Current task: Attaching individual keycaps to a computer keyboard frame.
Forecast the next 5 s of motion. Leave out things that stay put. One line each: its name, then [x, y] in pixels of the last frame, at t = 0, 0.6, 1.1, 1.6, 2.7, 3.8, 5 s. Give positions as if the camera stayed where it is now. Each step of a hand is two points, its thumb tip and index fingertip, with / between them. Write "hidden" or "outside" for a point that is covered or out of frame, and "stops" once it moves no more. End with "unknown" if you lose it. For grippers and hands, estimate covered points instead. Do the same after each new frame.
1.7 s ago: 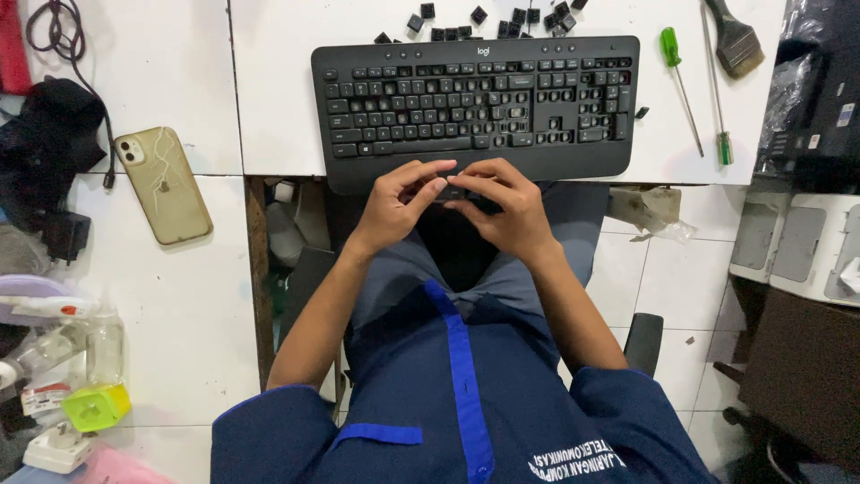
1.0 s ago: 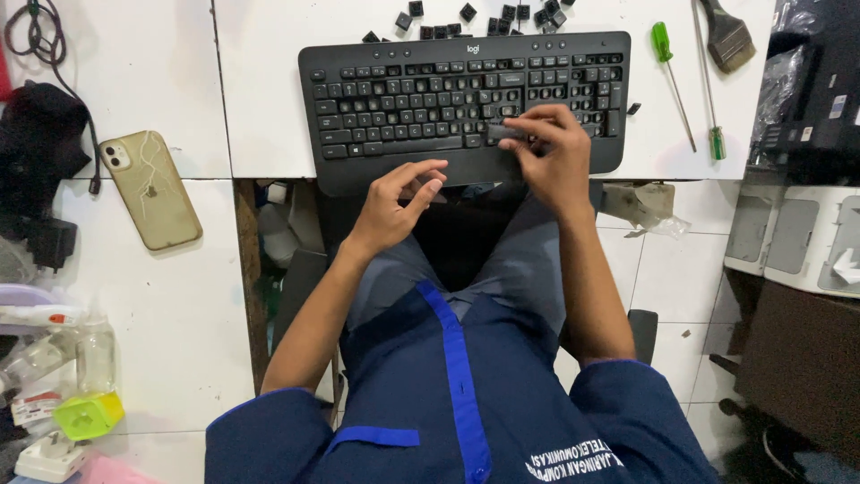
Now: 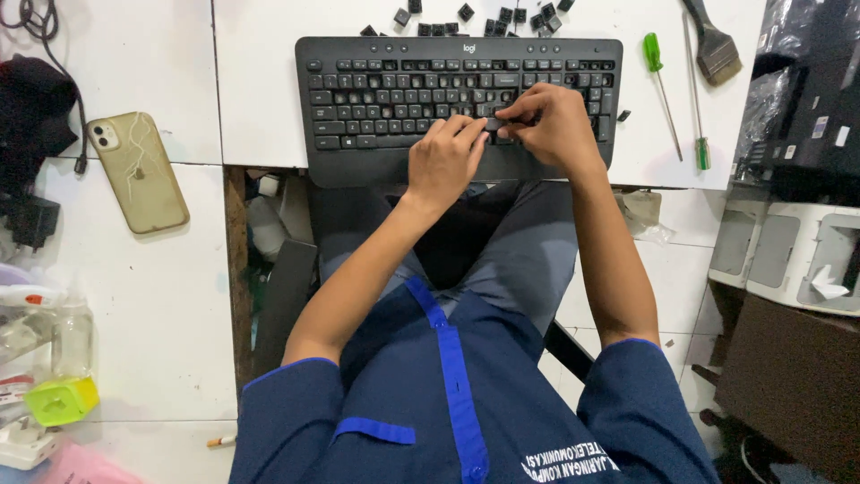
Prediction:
medium-width black keycap: hidden hidden hidden hidden outside [460, 160] [518, 129]
left hand: [484, 138]/[484, 122] [491, 138]/[484, 127] [477, 164]/[480, 136] [449, 184]/[460, 153] [447, 183]/[460, 152] [457, 177]/[458, 155] [456, 194]/[447, 148]
right hand: [498, 127]/[497, 114] [505, 121]/[503, 133] [516, 110]/[515, 103] outside outside [459, 176]/[464, 155] [514, 141]/[522, 117]

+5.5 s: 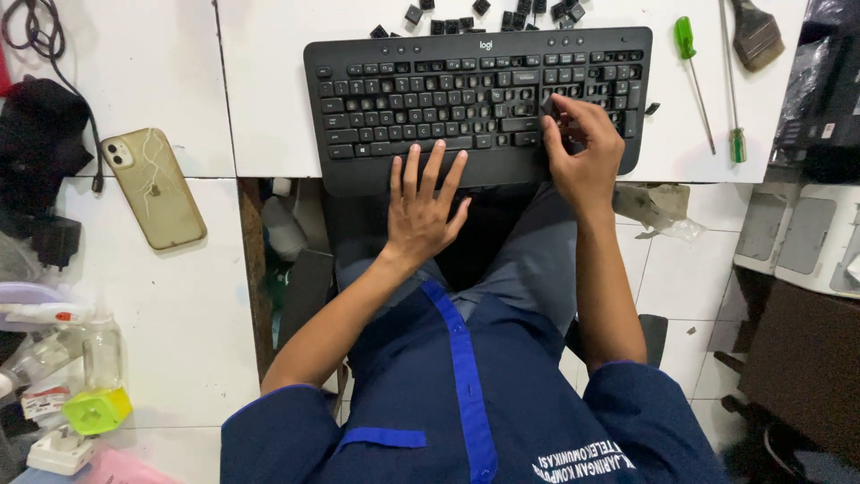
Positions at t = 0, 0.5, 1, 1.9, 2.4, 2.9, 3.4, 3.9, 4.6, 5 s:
medium-width black keycap: [548, 108] [539, 114] [539, 88] [542, 83] [533, 87] [550, 88] [528, 108] [523, 112] stops
right hand: [547, 116]/[556, 93] [540, 123]/[545, 98] [544, 99]/[541, 78] [545, 96]/[544, 77] [545, 97]/[536, 80] [550, 99]/[554, 78] [535, 111]/[523, 100] [536, 114]/[522, 104] [529, 117]/[519, 99] [535, 114]/[520, 101]

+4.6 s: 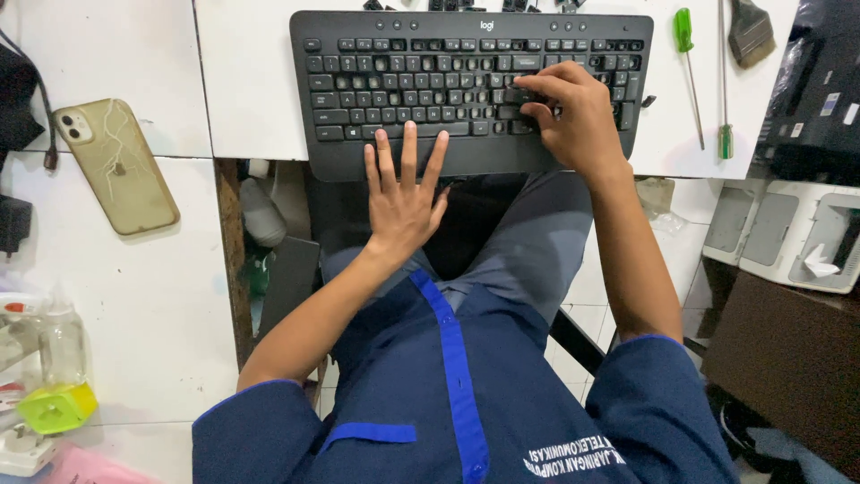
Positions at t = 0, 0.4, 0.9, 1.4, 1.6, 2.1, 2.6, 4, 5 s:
small square black keycap: hidden hidden hidden hidden hidden outside outside [487, 224] [472, 203]
left hand: [447, 187]/[445, 137] [448, 187]/[445, 137] [451, 186]/[445, 136] [447, 187]/[446, 133] [447, 187]/[446, 134] [449, 192]/[445, 138] [449, 192]/[444, 139] [478, 230]/[478, 210] [463, 211]/[463, 194]
right hand: [526, 104]/[517, 85] [532, 101]/[519, 87] [531, 94]/[522, 99] [536, 105]/[521, 94] [524, 99]/[517, 87] [584, 4]/outside outside [484, 231]/[489, 206] [471, 213]/[470, 188]

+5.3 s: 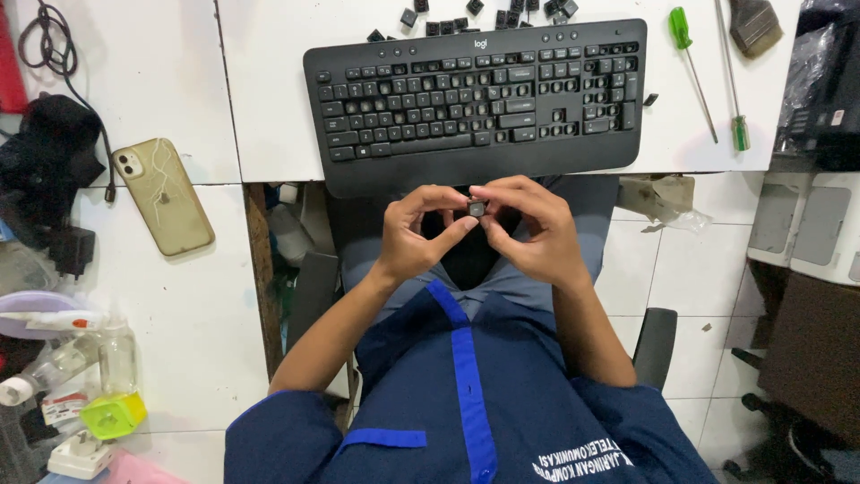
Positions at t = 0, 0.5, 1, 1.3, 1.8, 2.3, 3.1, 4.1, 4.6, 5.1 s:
small square black keycap: [477, 208] [471, 213] [473, 212] [474, 209] [472, 212] [600, 85] [592, 83] stops
left hand: [473, 222]/[468, 198] [475, 224]/[463, 206] [472, 216]/[469, 201] [474, 215]/[479, 195] [474, 211]/[484, 198] [460, 197]/[475, 189] [461, 191]/[472, 186] [455, 186]/[467, 182] stops
right hand: [480, 219]/[474, 190] [480, 216]/[474, 201] [481, 219]/[476, 201] [481, 216]/[478, 194] [482, 212]/[473, 202] [603, 93]/[599, 73] [600, 88]/[591, 78] [606, 82]/[589, 78] [598, 85]/[590, 77] [608, 87]/[592, 78]

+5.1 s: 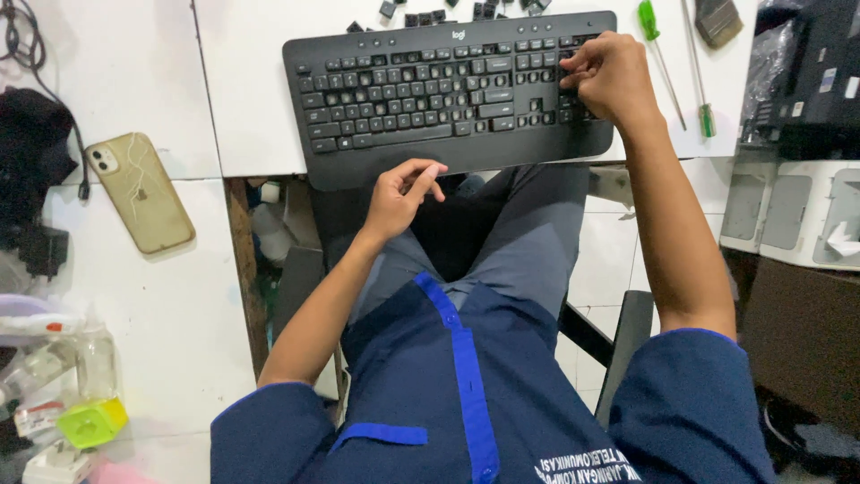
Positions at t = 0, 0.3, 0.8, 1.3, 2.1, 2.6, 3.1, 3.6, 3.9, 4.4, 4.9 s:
small square black keycap: hidden hidden hidden hidden hidden hidden hidden hidden hidden outside [528, 1]
right hand: [580, 80]/[564, 71] [557, 83]/[563, 60] [564, 85]/[563, 73] [567, 80]/[562, 74] [547, 110]/[562, 69] [573, 87]/[564, 68] [572, 84]/[563, 74] [565, 84]/[563, 76] [567, 4]/outside outside [534, 2]/outside

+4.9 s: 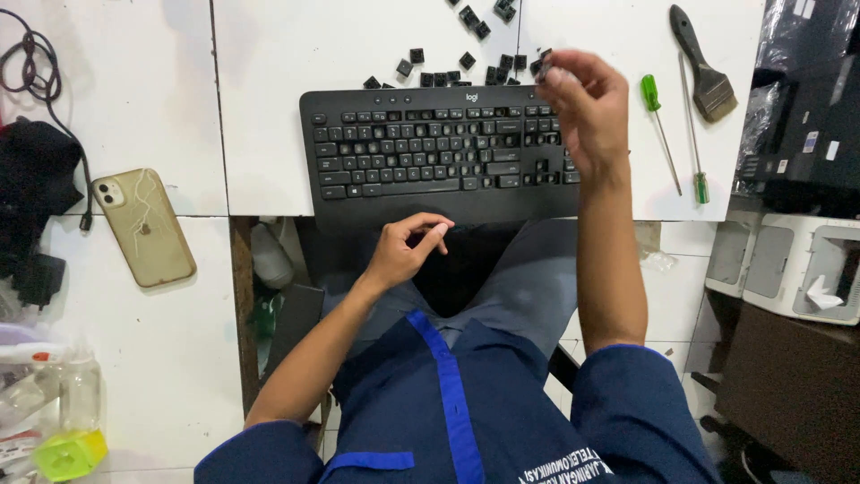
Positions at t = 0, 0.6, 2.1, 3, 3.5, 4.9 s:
small square black keycap: [544, 74] [459, 242] [442, 248] [474, 236] [594, 165] [595, 162]
left hand: [443, 232]/[453, 227] [440, 247]/[449, 232] [445, 238]/[444, 224] [457, 251]/[460, 232] [454, 243]/[459, 232] [454, 243]/[461, 235]
right hand: [550, 76]/[553, 61] [458, 256]/[471, 238] [440, 254]/[447, 245] [489, 236]/[488, 226] [593, 163]/[593, 156] [604, 166]/[593, 156]

